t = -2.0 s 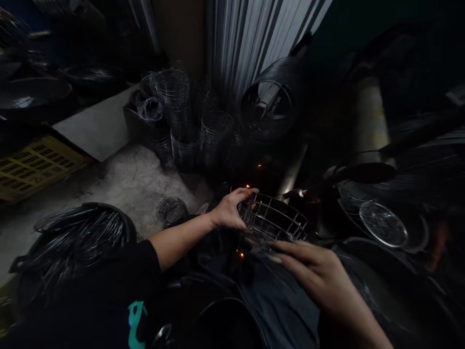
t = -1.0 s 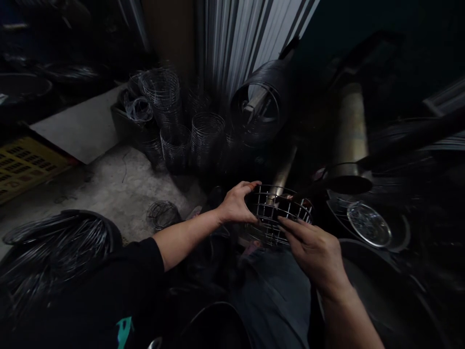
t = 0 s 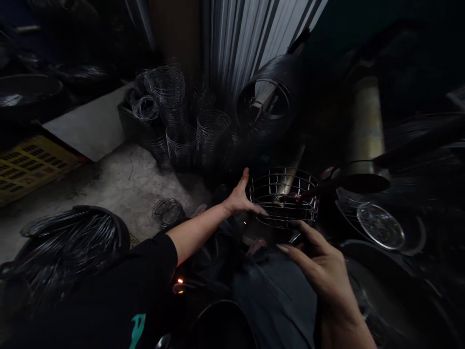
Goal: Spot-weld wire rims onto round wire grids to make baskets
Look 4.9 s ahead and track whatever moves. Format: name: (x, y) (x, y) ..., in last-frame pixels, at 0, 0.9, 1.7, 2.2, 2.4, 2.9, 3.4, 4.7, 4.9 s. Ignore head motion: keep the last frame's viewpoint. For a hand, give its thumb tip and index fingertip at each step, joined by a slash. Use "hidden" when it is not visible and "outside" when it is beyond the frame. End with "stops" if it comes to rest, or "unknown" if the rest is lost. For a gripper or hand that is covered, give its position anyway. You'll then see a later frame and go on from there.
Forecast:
round wire grid basket: (283, 197) (263, 234) (274, 234) (285, 216) (286, 212) (286, 203) (287, 196) (284, 218) (286, 212)
left hand: (267, 214)/(250, 169) (243, 242)/(246, 201) (261, 246)/(262, 203) (265, 223)/(269, 185) (266, 220)/(270, 184) (273, 211)/(271, 175) (273, 206)/(268, 165) (263, 233)/(269, 188) (265, 223)/(271, 180)
right hand: (286, 240)/(291, 221) (265, 294)/(264, 257) (278, 257)/(269, 244) (290, 231)/(281, 220) (292, 225)/(282, 216) (294, 211)/(288, 204) (289, 244)/(295, 220) (290, 238)/(279, 229) (295, 225)/(284, 218)

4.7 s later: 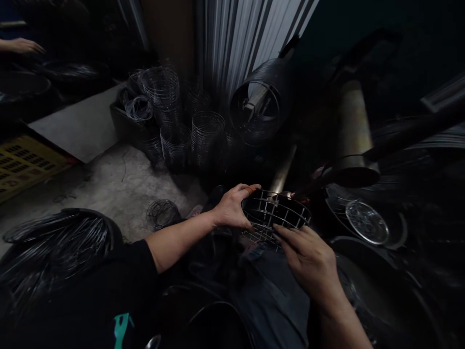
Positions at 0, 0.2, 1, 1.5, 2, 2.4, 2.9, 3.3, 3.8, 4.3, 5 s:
round wire grid basket: (277, 216) (279, 210) (280, 198) (278, 201) (262, 229) (273, 219) (279, 209) (280, 202) (277, 195) (259, 225) (267, 224)
left hand: (258, 231)/(262, 187) (259, 222)/(265, 180) (265, 206)/(266, 168) (254, 215)/(249, 181) (250, 241)/(254, 195) (258, 232)/(260, 187) (264, 222)/(264, 181) (266, 211)/(264, 172) (261, 213)/(250, 168) (249, 246)/(247, 192) (256, 241)/(256, 192)
right hand: (283, 235)/(272, 227) (287, 223)/(277, 216) (302, 218)/(303, 203) (265, 254)/(262, 236) (265, 249)/(260, 235) (280, 241)/(270, 232) (287, 223)/(278, 217) (290, 209)/(283, 203) (277, 242)/(283, 222) (254, 257)/(248, 255) (274, 246)/(263, 235)

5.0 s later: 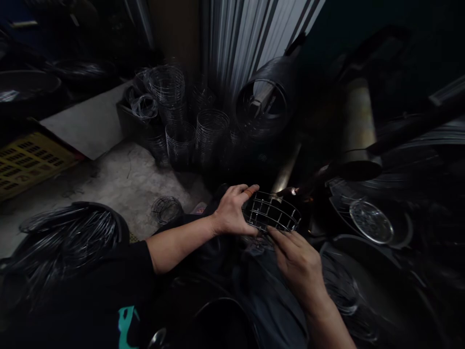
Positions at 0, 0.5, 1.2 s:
round wire grid basket: (271, 218) (284, 206) (287, 197)
left hand: (260, 234)/(260, 187) (274, 220)/(269, 175) (279, 204)/(273, 166)
right hand: (278, 239)/(266, 228) (289, 219)/(280, 211) (307, 207)/(311, 196)

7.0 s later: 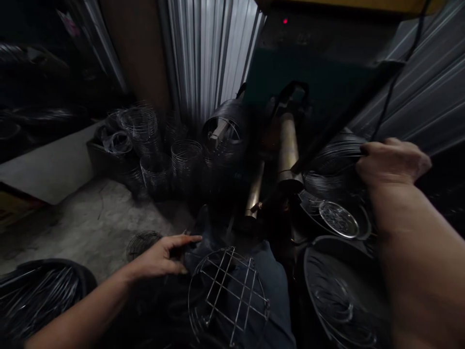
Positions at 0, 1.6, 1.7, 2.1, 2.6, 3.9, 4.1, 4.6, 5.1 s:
round wire grid basket: (230, 296) (240, 287) (242, 288) (244, 285) (246, 285) (243, 289) stops
plain wire rim ring: hidden hidden outside (234, 307) (235, 305) (234, 309) (235, 302) (232, 309) (233, 306)
wire ring with crossbars: (166, 274) (174, 278) (170, 281) (174, 272) (178, 263) (173, 277) (174, 273) (193, 257) (193, 258)
left hand: (187, 268)/(200, 237) (198, 302)/(209, 267) (196, 306)/(208, 260) (195, 275)/(209, 255) (209, 262)/(219, 239) (188, 309)/(216, 252) (187, 304)/(214, 252) (212, 262)/(227, 239) (211, 265)/(229, 236)

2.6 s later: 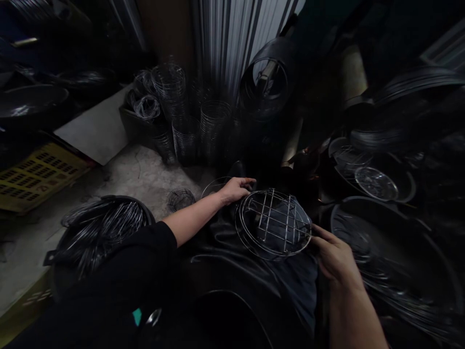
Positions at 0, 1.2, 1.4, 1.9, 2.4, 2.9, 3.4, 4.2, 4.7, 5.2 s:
plain wire rim ring: (274, 225) (273, 227) (273, 224) (273, 225) (274, 224) (272, 226) (274, 227) (270, 229) (282, 232) (277, 227)
wire ring with crossbars: (222, 197) (222, 203) (222, 201) (236, 193) (237, 192) hidden hidden (266, 192) (289, 218) (283, 219)
left hand: (251, 196)/(257, 181) (236, 224)/(257, 188) (234, 222)/(255, 189) (254, 195)/(265, 180) (254, 196)/(269, 176) (251, 198)/(268, 181) (242, 227)/(266, 189) (239, 170)/(239, 154) (276, 242)/(298, 216) (261, 194)/(270, 177)
right hand: (307, 236)/(308, 225) (293, 253)/(300, 233) (291, 251)/(298, 233) (304, 243)/(310, 228) (302, 238)/(307, 226) (293, 244)/(304, 227) (288, 249)/(305, 230) (295, 212)/(301, 200) (322, 231)/(311, 218) (314, 225)/(312, 215)

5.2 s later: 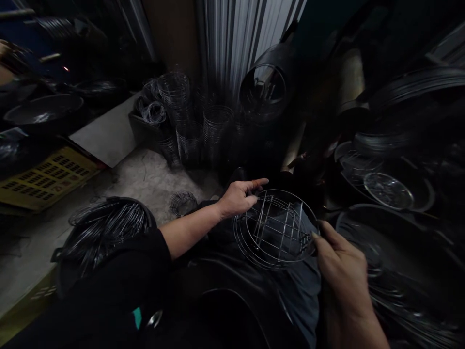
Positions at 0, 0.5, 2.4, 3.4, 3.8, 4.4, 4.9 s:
round wire grid basket: (275, 231) (275, 232) (273, 236) (274, 235) (271, 235) (282, 207) (281, 189)
small bent wire piece: hidden hidden hidden hidden outside (336, 275) (277, 200)
left hand: (258, 199)/(268, 181) (256, 205)/(266, 188) (260, 233)/(269, 200) (262, 233)/(269, 201) (258, 231)/(269, 201) (268, 215)/(276, 176) (276, 202)/(276, 166)

